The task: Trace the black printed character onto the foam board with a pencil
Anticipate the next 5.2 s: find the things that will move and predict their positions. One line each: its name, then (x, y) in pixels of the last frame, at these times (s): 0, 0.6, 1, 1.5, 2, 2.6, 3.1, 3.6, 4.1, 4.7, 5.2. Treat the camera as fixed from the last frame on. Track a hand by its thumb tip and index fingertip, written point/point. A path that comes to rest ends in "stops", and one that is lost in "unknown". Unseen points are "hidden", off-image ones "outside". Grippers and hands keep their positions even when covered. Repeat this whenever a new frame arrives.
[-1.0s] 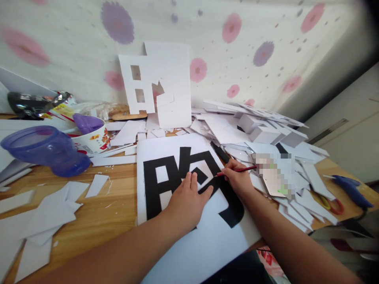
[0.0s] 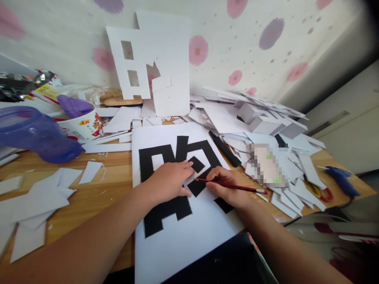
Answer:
red pencil: (230, 186) (224, 192) (222, 189) (225, 190) (225, 193) (227, 191) (231, 186) (234, 181) (239, 177) (225, 189) (224, 192)
right hand: (207, 183)/(212, 183) (202, 193)/(203, 195) (203, 191)/(205, 192) (204, 189)/(206, 190) (202, 192)/(205, 195) (205, 188)/(207, 191) (209, 182)/(213, 185) (213, 177)/(217, 181) (219, 172)/(222, 176) (202, 188)/(206, 190) (201, 190)/(205, 194)

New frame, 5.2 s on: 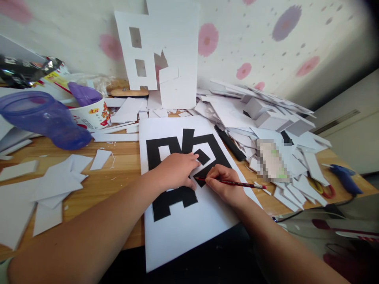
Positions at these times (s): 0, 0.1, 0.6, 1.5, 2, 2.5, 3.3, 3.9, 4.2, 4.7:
red pencil: (230, 182) (231, 183) (234, 182) (236, 180) (239, 183) (242, 195) (249, 190) (253, 187) (254, 185) (256, 183)
left hand: (194, 189)/(200, 167) (195, 189)/(200, 167) (198, 181)/(199, 168) (200, 185)/(199, 169) (200, 185)/(198, 168) (200, 191)/(202, 166) (198, 192)/(208, 174) stops
right hand: (207, 180)/(211, 183) (208, 180)/(212, 184) (211, 181)/(216, 186) (215, 184)/(220, 188) (218, 183)/(223, 188) (217, 189)/(220, 195) (223, 182)/(226, 188) (228, 178)/(230, 184) (230, 177)/(229, 181) (234, 174)/(234, 179)

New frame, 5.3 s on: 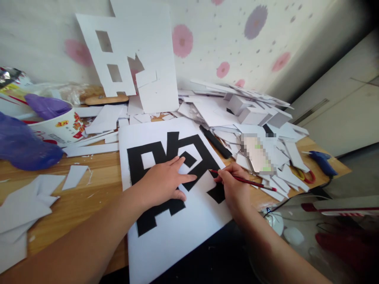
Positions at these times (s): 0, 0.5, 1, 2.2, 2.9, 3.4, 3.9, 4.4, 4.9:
red pencil: (242, 180) (243, 178) (244, 179) (254, 177) (256, 178) (249, 196) (255, 191) (259, 188) (255, 189)
right hand: (220, 172)/(223, 177) (221, 172)/(223, 174) (222, 174)/(223, 176) (230, 179)/(234, 182) (232, 180)/(236, 183) (222, 191)/(224, 196) (226, 187)/(231, 194) (232, 183)/(235, 190) (229, 186)/(233, 191)

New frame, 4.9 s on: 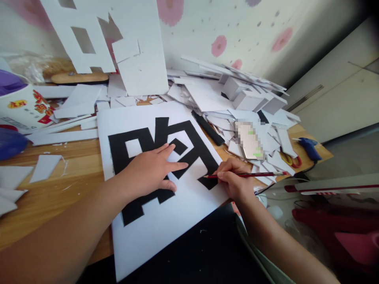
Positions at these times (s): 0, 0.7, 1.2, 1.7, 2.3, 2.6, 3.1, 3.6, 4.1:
red pencil: (245, 175) (241, 178) (244, 176) (247, 174) (254, 185) (262, 201) (258, 199) (262, 193) (265, 189)
right hand: (219, 173)/(223, 178) (214, 178)/(218, 184) (220, 180)/(226, 185) (225, 182)/(230, 186) (230, 177)/(226, 181) (221, 188)/(227, 193) (221, 189)/(229, 197) (225, 184)/(233, 193) (230, 179)/(236, 188)

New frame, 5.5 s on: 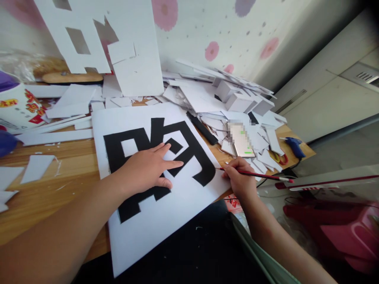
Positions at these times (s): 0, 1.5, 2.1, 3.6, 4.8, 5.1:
red pencil: (253, 174) (210, 130) (244, 153) (236, 146) (229, 135) (223, 130)
right hand: (225, 165)/(231, 171) (201, 145)/(208, 149) (216, 153)/(223, 159) (212, 146)/(218, 152) (209, 142)/(214, 148) (206, 139)/(211, 143)

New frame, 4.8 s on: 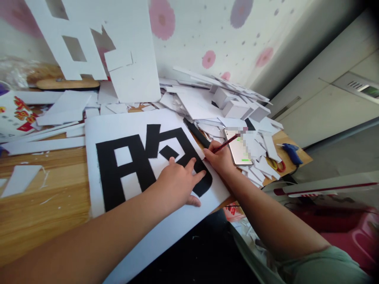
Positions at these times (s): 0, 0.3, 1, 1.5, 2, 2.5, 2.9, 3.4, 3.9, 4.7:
red pencil: (226, 144) (220, 138) (209, 129) (194, 123) (185, 122) (182, 119) (180, 116) (178, 112) (178, 109) (178, 105)
right hand: (206, 150)/(211, 156) (203, 147)/(208, 151) (197, 141)/(201, 144) (191, 139)/(193, 140) (185, 136)/(188, 139) (181, 133)/(185, 138) (178, 130)/(182, 132) (176, 126)/(180, 128) (173, 122)/(179, 124) (171, 117)/(178, 119)

